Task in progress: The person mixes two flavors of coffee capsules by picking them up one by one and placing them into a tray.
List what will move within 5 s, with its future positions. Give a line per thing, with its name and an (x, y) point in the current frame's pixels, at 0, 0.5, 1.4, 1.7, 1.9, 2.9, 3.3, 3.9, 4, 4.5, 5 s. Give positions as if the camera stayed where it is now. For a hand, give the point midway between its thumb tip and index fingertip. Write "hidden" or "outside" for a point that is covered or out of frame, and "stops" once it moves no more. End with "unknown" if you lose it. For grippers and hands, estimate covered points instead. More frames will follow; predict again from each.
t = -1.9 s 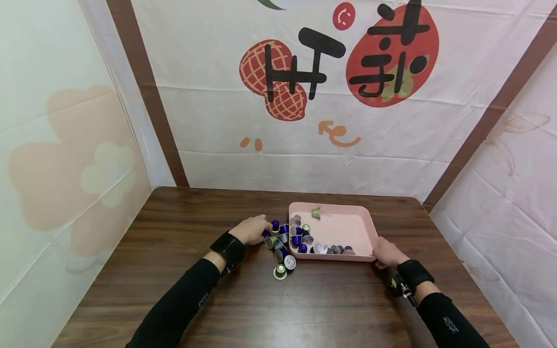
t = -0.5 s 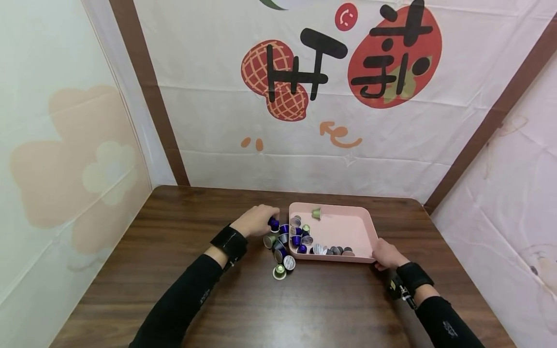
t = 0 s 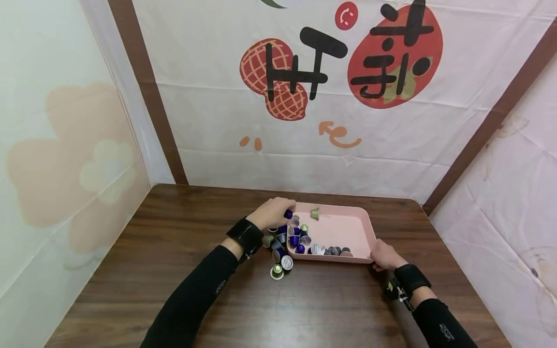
blue coffee capsule: (288, 214) (299, 208) (317, 222) stops
blue coffee capsule: (273, 226) (273, 226) (273, 226) (273, 226) (273, 226) (270, 224) (269, 216) (273, 211) (274, 211) (283, 212) (297, 219)
left hand: (280, 218) (291, 212) (286, 204) (270, 209) (264, 217) (259, 227) (260, 220) (265, 216) (267, 215) (276, 216) (290, 222)

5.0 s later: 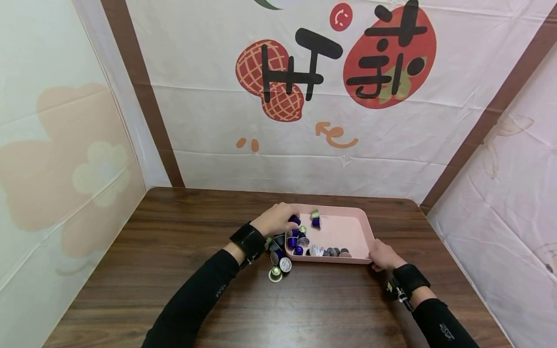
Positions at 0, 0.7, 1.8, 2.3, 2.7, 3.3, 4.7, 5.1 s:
blue coffee capsule: (295, 220) (309, 226) (324, 244) stops
green coffee capsule: (264, 243) (264, 243) (264, 243) (264, 243) (266, 241) (265, 241) (275, 223) (287, 223)
left hand: (288, 224) (301, 230) (280, 223) (260, 239) (256, 243) (255, 245) (266, 225) (279, 225)

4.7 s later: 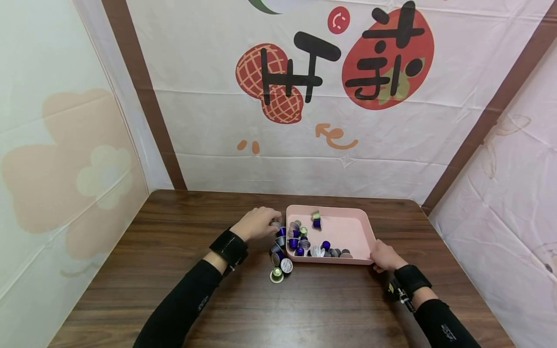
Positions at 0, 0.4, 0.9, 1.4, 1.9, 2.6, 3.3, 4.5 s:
green coffee capsule: (276, 224) (287, 224) (305, 228) (310, 227) (312, 228) (315, 239) stops
left hand: (267, 226) (280, 226) (295, 231) (299, 230) (303, 231) (284, 224) (271, 229) (263, 232)

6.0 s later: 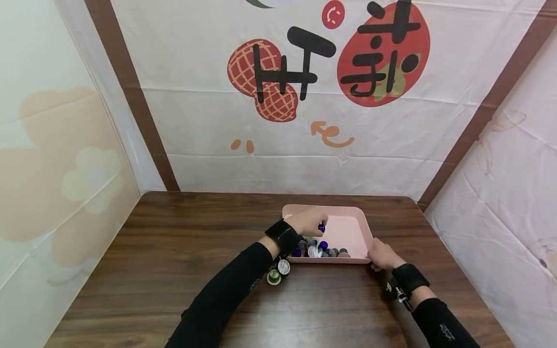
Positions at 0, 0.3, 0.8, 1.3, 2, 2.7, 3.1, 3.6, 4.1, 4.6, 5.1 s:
blue coffee capsule: (321, 227) (330, 230) (342, 235) (346, 246) stops
green coffee capsule: (274, 276) (274, 276) (274, 276) (274, 276) (274, 276) (274, 276) (274, 276) (272, 275) (268, 278) (265, 270) (272, 252)
left hand: (310, 231) (318, 233) (329, 238) (341, 241) (292, 233) (260, 266) (264, 279) (262, 277) (259, 280) (256, 272) (262, 254)

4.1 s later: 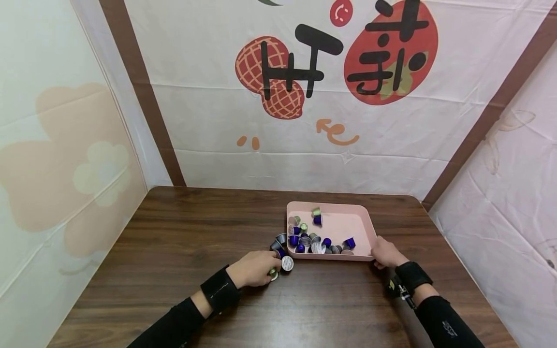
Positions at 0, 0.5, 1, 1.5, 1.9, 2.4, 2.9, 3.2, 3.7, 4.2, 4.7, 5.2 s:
green coffee capsule: (272, 274) (270, 265) (276, 247) (293, 227) (301, 214) (304, 210) (307, 211) (309, 217) stops
left hand: (263, 275) (260, 267) (267, 249) (285, 230) (293, 218) (294, 214) (299, 213) (298, 212) (271, 218) (273, 247) (276, 272) (275, 268)

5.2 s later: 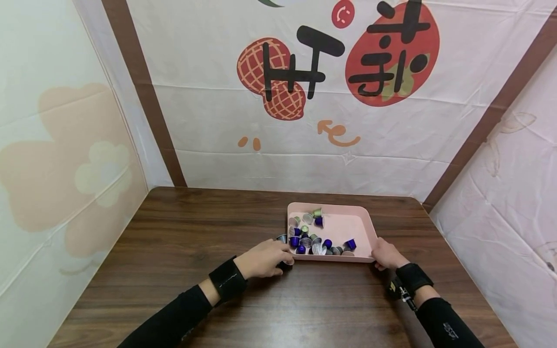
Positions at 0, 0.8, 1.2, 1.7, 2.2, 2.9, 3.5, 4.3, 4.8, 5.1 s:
blue coffee capsule: (285, 266) (286, 270) (290, 265) (298, 247) (304, 231) (313, 220) (317, 221) (316, 231) stops
left hand: (275, 269) (275, 272) (281, 267) (289, 250) (297, 235) (310, 218) (307, 226) (276, 223) (269, 250) (267, 260)

